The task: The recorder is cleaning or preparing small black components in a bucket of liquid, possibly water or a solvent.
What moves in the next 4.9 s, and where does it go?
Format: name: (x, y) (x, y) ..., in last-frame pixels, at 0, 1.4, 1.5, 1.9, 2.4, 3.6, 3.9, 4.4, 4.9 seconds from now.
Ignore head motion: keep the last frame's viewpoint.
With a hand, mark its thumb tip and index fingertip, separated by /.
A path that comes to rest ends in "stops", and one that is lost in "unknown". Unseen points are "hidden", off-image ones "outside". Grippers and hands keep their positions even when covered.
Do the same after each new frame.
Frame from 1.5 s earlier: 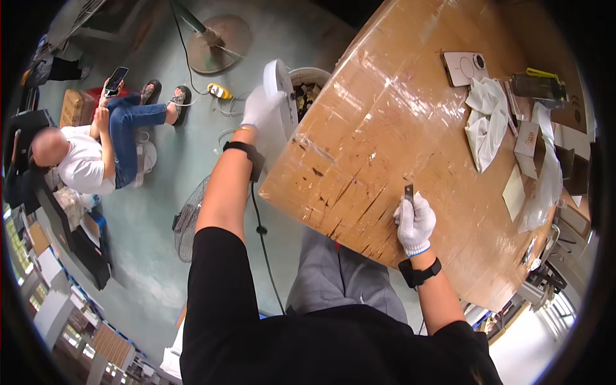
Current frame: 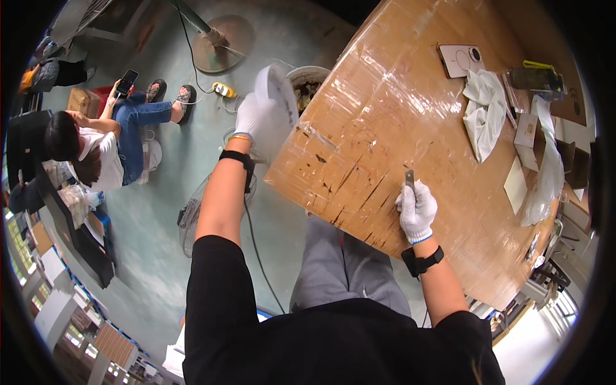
round white tray: (277, 108) (361, 178) (373, 178) (374, 177) (373, 181) (376, 177) (373, 178) (374, 181) (368, 172)
small metal scraper blade: (409, 179) (398, 179) (388, 191) (369, 187) (360, 191) (357, 198) (356, 199) (337, 195) (363, 198)
left hand: (275, 101)/(260, 101) (319, 231)/(313, 204) (337, 228)/(332, 203) (356, 222)/(346, 204) (356, 226)/(344, 208) (356, 220)/(347, 206) (356, 218)/(345, 204) (357, 221)/(348, 207) (352, 214)/(344, 202)
right hand: (406, 189)/(404, 187) (405, 189)/(400, 191) (398, 201)/(396, 197) (374, 192)/(374, 187) (369, 195)/(371, 192) (336, 192)/(342, 187) (361, 204)/(364, 200) (341, 196)/(346, 192) (343, 194)/(349, 190)

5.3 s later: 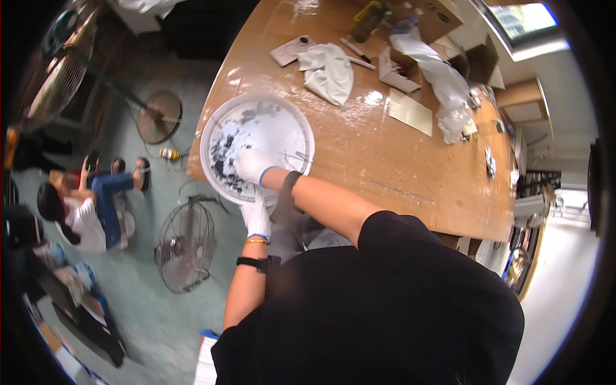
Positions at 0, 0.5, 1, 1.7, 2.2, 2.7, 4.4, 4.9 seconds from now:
round white tray: (257, 149) (293, 157) (376, 151) (395, 154) stops
small metal scraper blade: (276, 161) (295, 156) (383, 148) (397, 155) (396, 156) (397, 160) (403, 153) (402, 151)
blue-tinted plastic bottle: (405, 24) (405, 24) (405, 24) (405, 24) (396, 11) (387, 12) (428, 23) (365, 160)
left hand: (262, 188)/(260, 185) (273, 197)/(270, 188) (349, 175)/(340, 177) (415, 33)/(396, 22) (403, 23)/(383, 9) (385, 11)/(373, 1) (429, 33)/(422, 16) (371, 168)/(361, 152)
right hand: (240, 167)/(241, 168) (305, 163)/(304, 164) (389, 155)/(386, 158) (401, 162)/(398, 164) (400, 161)/(398, 166) (401, 162)/(400, 168) (406, 157)/(403, 159) (405, 156)/(402, 155)

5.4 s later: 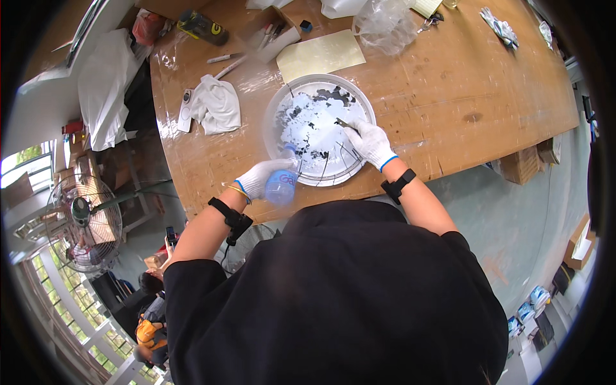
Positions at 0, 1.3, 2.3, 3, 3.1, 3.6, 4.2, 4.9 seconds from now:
small metal scraper blade: (343, 123) (349, 116) (348, 116) (349, 113) (350, 111) (349, 111) (350, 113) (366, 110)
blue-tinted plastic bottle: (282, 181) (271, 167) (265, 161) (303, 136) (308, 144) (275, 182) (271, 141) (314, 149)
left hand: (291, 162)/(295, 166) (279, 152)/(282, 157) (273, 151)/(274, 150) (313, 139)/(310, 136) (319, 144)/(316, 139) (287, 182)/(285, 179) (278, 141)/(273, 137) (316, 159)/(316, 138)
right hand: (347, 131)/(349, 127) (352, 123)/(350, 122) (352, 124)/(350, 120) (353, 122)/(350, 116) (353, 121)/(351, 115) (353, 122)/(350, 113) (352, 123)/(350, 113) (366, 114)/(365, 118)

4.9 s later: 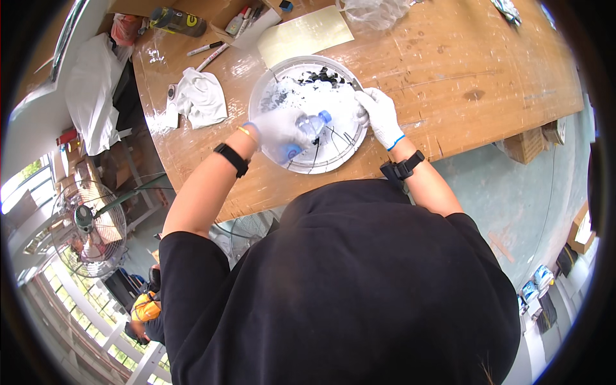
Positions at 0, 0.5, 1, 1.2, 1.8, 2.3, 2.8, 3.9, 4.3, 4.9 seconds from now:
small metal scraper blade: (357, 90) (351, 92) (349, 94) (351, 94) (352, 96) (342, 110) (347, 104) (310, 97) (299, 90) (295, 91)
blue-tinted plastic bottle: (302, 137) (294, 155) (296, 166) (302, 146) (283, 144) (189, 31) outside hidden hidden hidden
left hand: (306, 145)/(306, 122) (301, 164)/(297, 137) (308, 172)/(301, 149) (312, 155)/(302, 133) (291, 156)/(290, 122) (204, 29)/(191, 20) outside (285, 157)/(275, 147) (286, 155)/(272, 143) (287, 157)/(272, 143)
right hand: (358, 94)/(357, 98) (356, 95)/(356, 102) (354, 100)/(354, 106) (356, 99)/(356, 105) (357, 100)/(357, 105) (350, 114)/(352, 116) (357, 108)/(355, 107) (315, 99)/(320, 100) (300, 91)/(309, 92) (294, 90)/(303, 91)

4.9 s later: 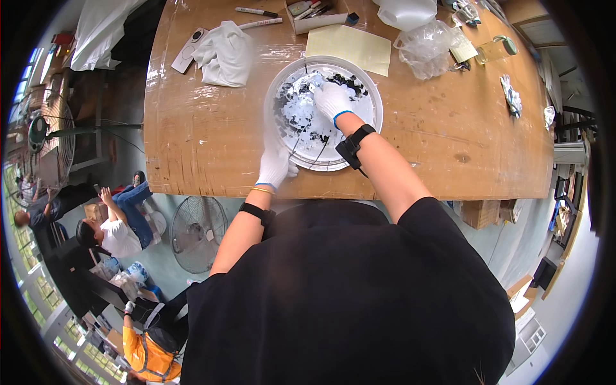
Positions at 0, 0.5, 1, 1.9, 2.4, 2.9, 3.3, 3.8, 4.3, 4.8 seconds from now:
round white tray: (323, 114) (322, 113) (323, 112) (320, 112) (312, 122) (289, 134) (294, 131) stops
small metal scraper blade: (317, 93) (312, 93) (307, 92) (302, 91) (305, 105) (300, 120) (285, 144) (278, 136) (281, 145) (268, 142)
left hand: (283, 150)/(271, 132) (282, 151)/(268, 132) (283, 151)/(269, 132) (284, 149)/(272, 131) (262, 148)/(255, 126) (245, 114)/(245, 102) (259, 164)/(242, 150) (261, 166)/(247, 148) stops
right hand: (318, 91)/(322, 96) (315, 94)/(321, 98) (312, 95)/(316, 100) (308, 96)/(312, 102) (315, 106)/(318, 108) (308, 122)/(312, 124) (290, 146)/(296, 149) (283, 140)/(291, 142) (283, 145)/(291, 149) (271, 147)/(279, 148)

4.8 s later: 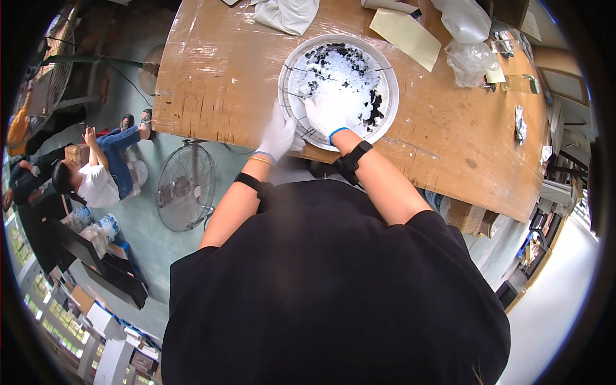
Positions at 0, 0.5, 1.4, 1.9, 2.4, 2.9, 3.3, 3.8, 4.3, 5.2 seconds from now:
small metal scraper blade: (304, 98) (295, 100) (297, 95) (297, 92) (297, 92) (326, 106) (320, 117) (315, 115) (328, 115) (324, 128)
right hand: (308, 104)/(312, 108) (299, 102)/(305, 111) (310, 103)/(314, 107) (302, 96)/(306, 99) (305, 95)/(310, 98) (333, 109)/(337, 112) (327, 116)/(330, 113) (324, 114)/(329, 113) (335, 113)/(339, 114) (330, 127)/(337, 128)

